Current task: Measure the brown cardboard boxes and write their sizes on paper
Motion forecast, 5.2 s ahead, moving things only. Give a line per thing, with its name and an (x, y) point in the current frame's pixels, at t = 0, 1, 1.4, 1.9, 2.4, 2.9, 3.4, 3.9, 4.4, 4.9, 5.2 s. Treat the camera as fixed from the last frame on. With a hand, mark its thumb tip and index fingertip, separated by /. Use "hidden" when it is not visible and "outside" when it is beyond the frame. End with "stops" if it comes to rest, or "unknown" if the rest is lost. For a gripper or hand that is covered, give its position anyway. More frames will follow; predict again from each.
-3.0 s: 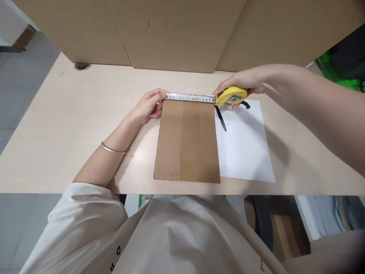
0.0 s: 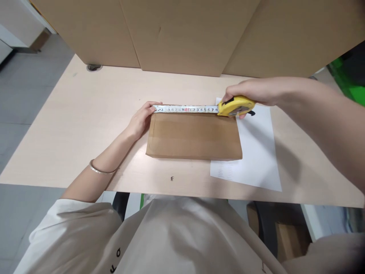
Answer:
yellow tape measure: (236, 107) (243, 97) (245, 93) (211, 94) (214, 98) stops
black pen: (227, 122) (227, 122) (227, 122) hidden hidden hidden (272, 127) (277, 125) stops
left hand: (158, 106)/(160, 106) (157, 105)/(159, 105) (156, 118)/(153, 97) (183, 163)/(196, 143) (175, 155)/(193, 141) (201, 192)/(213, 178) (212, 202)/(220, 172) (213, 200)/(220, 172) stops

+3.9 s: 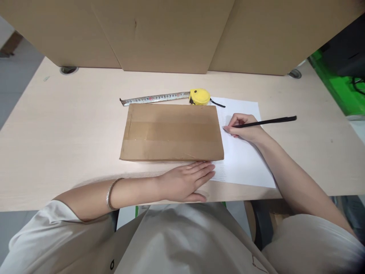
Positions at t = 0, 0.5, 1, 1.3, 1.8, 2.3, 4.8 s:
small brown cardboard box: (172, 132) (172, 132) (172, 132) (172, 132) (172, 132) (172, 132) (149, 129)
yellow tape measure: (200, 97) (200, 97) (200, 97) (200, 97) (200, 97) (200, 97) (232, 97)
right hand: (216, 129)/(233, 129) (221, 131)/(236, 128) (217, 131)/(233, 131) (219, 131)/(235, 130) (219, 130)/(236, 130) (220, 132)/(237, 131) (216, 91)/(207, 96)

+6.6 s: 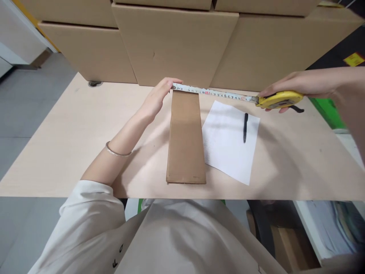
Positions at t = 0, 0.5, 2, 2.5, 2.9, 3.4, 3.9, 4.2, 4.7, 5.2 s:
small brown cardboard box: (186, 136) (186, 136) (159, 137) (176, 143) (185, 146) stops
yellow tape measure: (280, 100) (253, 91) (239, 102) (222, 115) (201, 110) (194, 108) (229, 108) (226, 111) (224, 112) (227, 111)
left hand: (172, 78)/(182, 83) (179, 76)/(183, 88) (160, 104)/(160, 88) unknown
right hand: (258, 93)/(260, 105) (232, 82)/(238, 95) (221, 88)/(221, 100) (201, 103)/(208, 109) (180, 108)/(188, 112) (177, 106)/(183, 107) (210, 104)/(215, 114) (208, 110)/(215, 118) (208, 110)/(213, 118) (211, 108)/(215, 115)

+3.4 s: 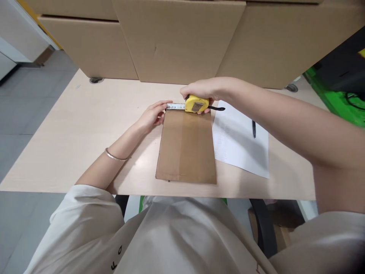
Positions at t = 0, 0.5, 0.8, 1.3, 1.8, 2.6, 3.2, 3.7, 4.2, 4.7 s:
yellow tape measure: (197, 104) (232, 105) (229, 107) (228, 109) (231, 108) (244, 116) (258, 156) (216, 112) (229, 116) (244, 119)
left hand: (168, 106)/(173, 103) (168, 107)/(173, 106) (169, 107)/(172, 105) (169, 105)/(173, 104) (163, 102)/(165, 103) unknown
right hand: (179, 103)/(185, 103) (213, 100)/(218, 111) (211, 107)/(218, 115) (210, 107)/(216, 115) (214, 105)/(218, 112) (232, 101)/(229, 112) (233, 141)/(237, 157) (192, 110)/(203, 118) unknown

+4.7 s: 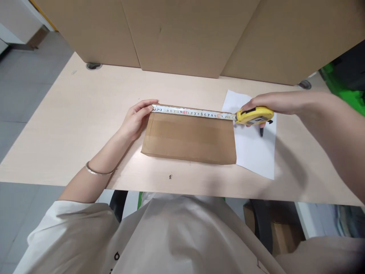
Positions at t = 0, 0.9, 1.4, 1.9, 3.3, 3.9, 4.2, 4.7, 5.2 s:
yellow tape measure: (254, 116) (239, 102) (201, 100) (204, 103) stops
black pen: (262, 130) (262, 130) (262, 130) (262, 130) (274, 111) (269, 115) stops
left hand: (155, 108)/(157, 103) (146, 97)/(143, 87) (181, 166)/(188, 143) (181, 162)/(194, 146) (176, 155)/(185, 134) stops
right hand: (222, 98)/(225, 107) (223, 104)/(234, 106) (195, 110)/(194, 99) (235, 103)/(237, 102) (249, 105)/(241, 114) (224, 124)/(240, 124) (226, 125)/(240, 124) (228, 123)/(242, 124) (229, 126)/(241, 125)

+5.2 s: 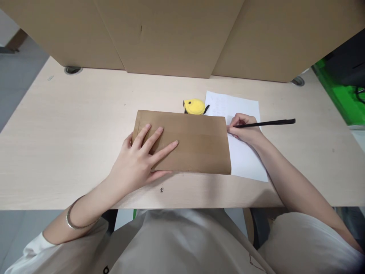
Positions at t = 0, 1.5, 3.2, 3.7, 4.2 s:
small brown cardboard box: (181, 142) (181, 142) (181, 142) (181, 142) (163, 127)
yellow tape measure: (195, 107) (195, 107) (245, 85) (252, 121) (251, 69)
black pen: (265, 123) (246, 111) (239, 128) stops
left hand: (168, 166)/(176, 142) (168, 165)/(177, 142) (172, 171)/(174, 136) (135, 121)/(140, 119) (177, 162)/(165, 121)
right hand: (223, 130)/(235, 128) (234, 116)/(246, 130) (258, 59)/(227, 86) (249, 113)/(235, 116) (265, 44)/(225, 73)

